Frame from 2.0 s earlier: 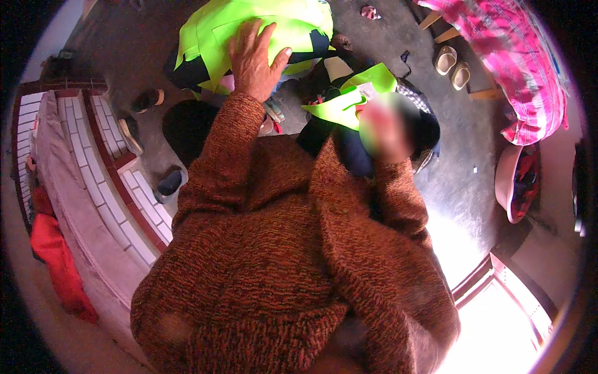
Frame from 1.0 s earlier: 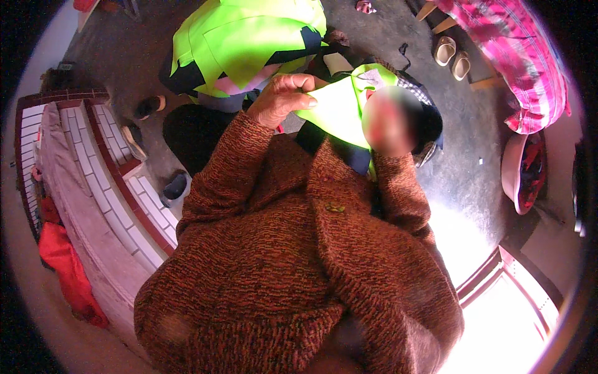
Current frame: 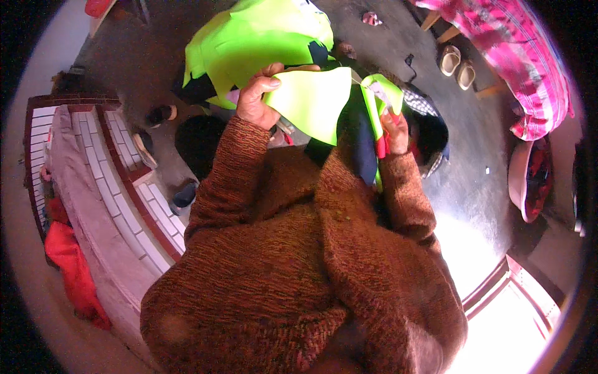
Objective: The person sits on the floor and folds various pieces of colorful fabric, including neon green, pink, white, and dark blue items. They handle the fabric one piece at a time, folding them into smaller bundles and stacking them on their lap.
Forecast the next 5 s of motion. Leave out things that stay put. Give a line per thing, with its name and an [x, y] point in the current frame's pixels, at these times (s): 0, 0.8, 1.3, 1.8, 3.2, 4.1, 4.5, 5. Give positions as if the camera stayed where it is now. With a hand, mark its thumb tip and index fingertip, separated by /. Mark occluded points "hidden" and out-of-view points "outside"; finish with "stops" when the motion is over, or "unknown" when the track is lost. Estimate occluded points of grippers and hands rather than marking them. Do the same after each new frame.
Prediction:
bundle of mixed fabric scraps: [376, 117] [375, 116] [380, 117] [375, 117] [365, 126] [362, 123] stops
neon green fabric piece: [313, 101] [252, 33] [249, 42] [246, 47] stops
pale lilac fabric piece: [379, 92] [380, 95] [385, 97] [378, 92] [359, 94] [313, 66] [262, 43] [265, 57]
red fabric piece: [382, 140] [382, 143] [386, 146] [387, 138] [374, 138] [366, 130] stops
neon green fabric piece: [392, 95] [392, 93] [395, 93] [389, 87] [362, 111] [360, 105] stops
large navy fabric piece: [361, 140] [362, 147] [367, 150] [366, 152] [358, 163] stops
left hand: [277, 77]/[280, 80] [227, 11]/[218, 9] [272, 30]/[266, 12] [269, 29]/[263, 11] [352, 91]/[352, 88] [295, 55]/[301, 54] [244, 48]/[247, 45] [250, 64]/[246, 58]
right hand: [384, 114]/[381, 100] [386, 118]/[383, 107] [383, 120]/[386, 105] [389, 120]/[384, 109] [375, 117]/[379, 96] stops

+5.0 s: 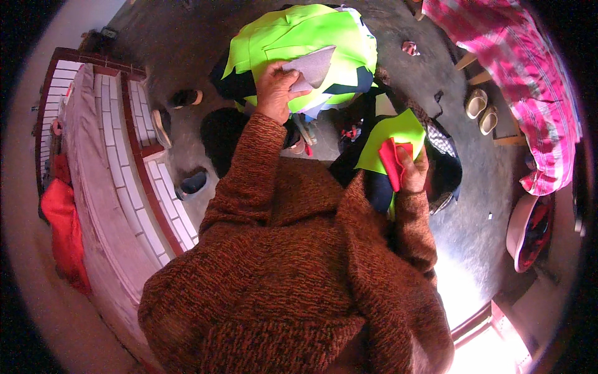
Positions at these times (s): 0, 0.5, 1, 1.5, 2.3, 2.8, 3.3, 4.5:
bundle of mixed fabric scraps: [386, 155] [383, 157] [383, 158] [383, 158] [386, 156] [389, 157] [391, 160] [389, 168]
pale lilac fabric piece: [311, 68] [321, 84] [327, 85] [291, 42] [290, 42] [304, 47] stops
red fabric piece: [393, 161] [391, 162] [392, 161] [391, 158] [393, 162] [393, 163] [394, 162] [391, 142]
neon green fabric piece: [390, 134] [388, 134] [390, 133] [387, 137] [390, 134] [396, 134] [398, 134] [391, 150]
left hand: [295, 72]/[292, 65] [312, 83]/[308, 71] [317, 93]/[318, 66] [280, 45]/[286, 18] [280, 60]/[281, 46] [375, 149]/[378, 125] [381, 157]/[384, 136] [361, 123]/[365, 118]
right hand: [400, 150]/[408, 133] [396, 151]/[404, 139] [388, 151]/[401, 147] [389, 150]/[400, 143] [401, 150]/[408, 133] [398, 151]/[407, 133] [395, 150]/[406, 132] [400, 149]/[406, 140]

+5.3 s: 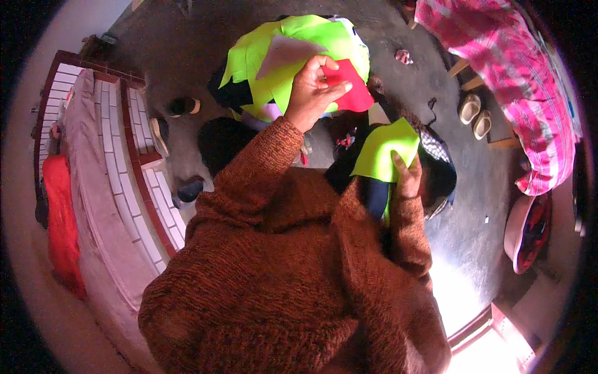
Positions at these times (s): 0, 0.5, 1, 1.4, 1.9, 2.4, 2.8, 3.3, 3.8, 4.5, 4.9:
bundle of mixed fabric scraps: [383, 170] [383, 169] [381, 169] [381, 168] [381, 171] [379, 172] [378, 176] [390, 191] [387, 187] [393, 184] [387, 178]
red fabric piece: [349, 86] [274, 45] [277, 38] [269, 40] [265, 47] stops
neon green fabric piece: [385, 150] [386, 150] [382, 147] [385, 146] [385, 148] [380, 150] [375, 151] [387, 191] [367, 123] [317, 64] [306, 69]
large navy fabric piece: [375, 197] [377, 196] [374, 197] [374, 196] [373, 197] [372, 196] [371, 196] [399, 143] [382, 179] [395, 166] [386, 161]
left hand: [349, 84]/[337, 67] [248, 47]/[235, 29] [290, 51]/[286, 34] [308, 60]/[302, 41] [374, 147]/[372, 135] [371, 141]/[372, 140] [359, 145]/[378, 140] [368, 210]/[387, 195] [351, 111]/[370, 95] [306, 40]/[297, 29] [281, 45]/[268, 29]

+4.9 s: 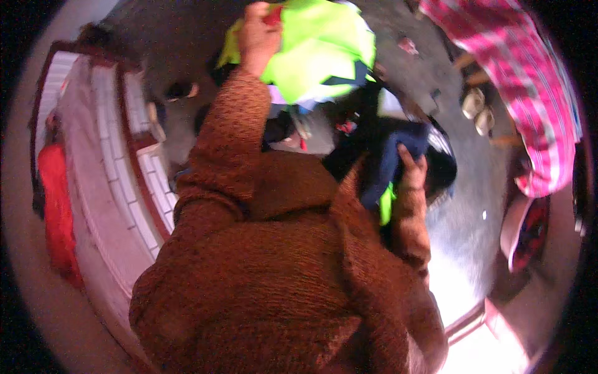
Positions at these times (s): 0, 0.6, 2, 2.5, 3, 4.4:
bundle of mixed fabric scraps: [390, 168] [393, 166] [399, 183] [398, 182] [392, 185] [389, 173]
neon green fabric piece: [313, 51] [328, 56] [328, 56] [328, 56] [328, 56] hidden
large navy fabric piece: [390, 151] [397, 151] [392, 183] [384, 186] [382, 147] [302, 29]
white and navy fabric pieces: hidden hidden hidden hidden [395, 176] [396, 161]
left hand: [287, 26]/[275, 9] [373, 105]/[374, 94] [398, 171]/[404, 164] [397, 174]/[398, 169] [376, 108]/[380, 99] [247, 14]/[235, 4]
right hand: [404, 146]/[405, 138] [401, 152]/[404, 145] [448, 173]/[418, 143] [415, 158]/[416, 149] [414, 156]/[421, 150] [415, 155]/[409, 150]

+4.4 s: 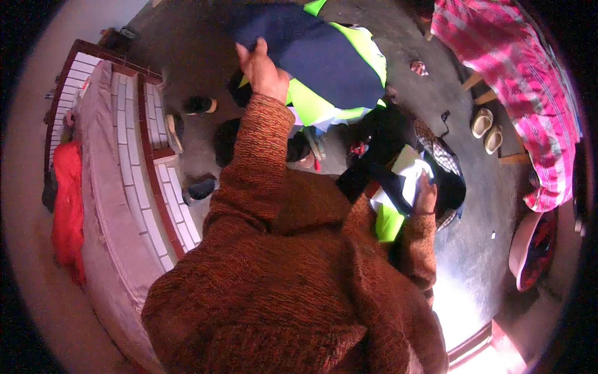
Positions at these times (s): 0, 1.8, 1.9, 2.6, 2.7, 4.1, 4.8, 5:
large navy fabric piece: [313, 54] [325, 85] [323, 85] [323, 85] [323, 85] [323, 85] hidden hidden
navy fabric piece: [391, 183] [391, 186] [391, 186] [399, 177] [398, 151] [334, 78] [337, 83] [337, 83]
white and navy fabric pieces: [404, 180] [390, 193] [389, 194] [390, 192] [391, 188] [398, 175] stops
left hand: [263, 40]/[251, 29] [346, 103]/[340, 76] [355, 114]/[353, 89] [391, 168]/[390, 164] [389, 154]/[388, 150] [325, 41]/[325, 33] [397, 151]/[398, 138] [402, 172]/[408, 151]
right hand: [422, 173]/[417, 168] [420, 174]/[424, 165] [419, 175]/[424, 165] [420, 175]/[422, 168] [420, 174]/[422, 167] [429, 178]/[428, 163] [422, 182]/[416, 168] [413, 184]/[416, 171]

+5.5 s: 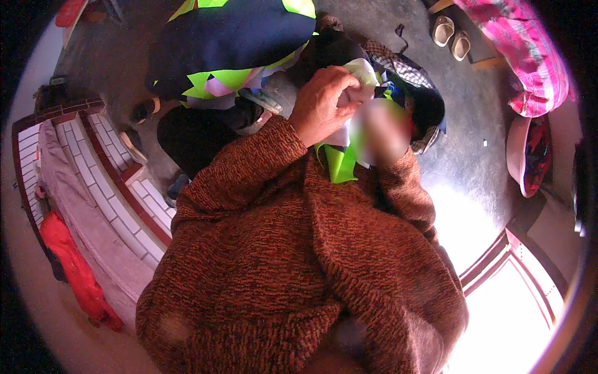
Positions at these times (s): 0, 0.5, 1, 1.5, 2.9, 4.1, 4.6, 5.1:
bundle of mixed fabric scraps: [349, 126] [345, 127] [341, 144] [344, 149] [375, 128] [366, 124] stops
white and navy fabric pieces: [351, 105] [341, 105] [324, 85] [322, 82] outside [229, 5] [186, 23] [198, 20]
left hand: [358, 105]/[354, 89] [343, 85]/[342, 79] [299, 60]/[327, 57] [291, 54]/[308, 53] outside [180, 18]/[170, 21] [125, 70]/[123, 69] [141, 70]/[122, 76]
right hand: [359, 118]/[361, 100] [376, 113]/[359, 76] [339, 119]/[330, 94] [334, 131]/[329, 112] [393, 106]/[393, 100] [383, 110]/[380, 96] stops

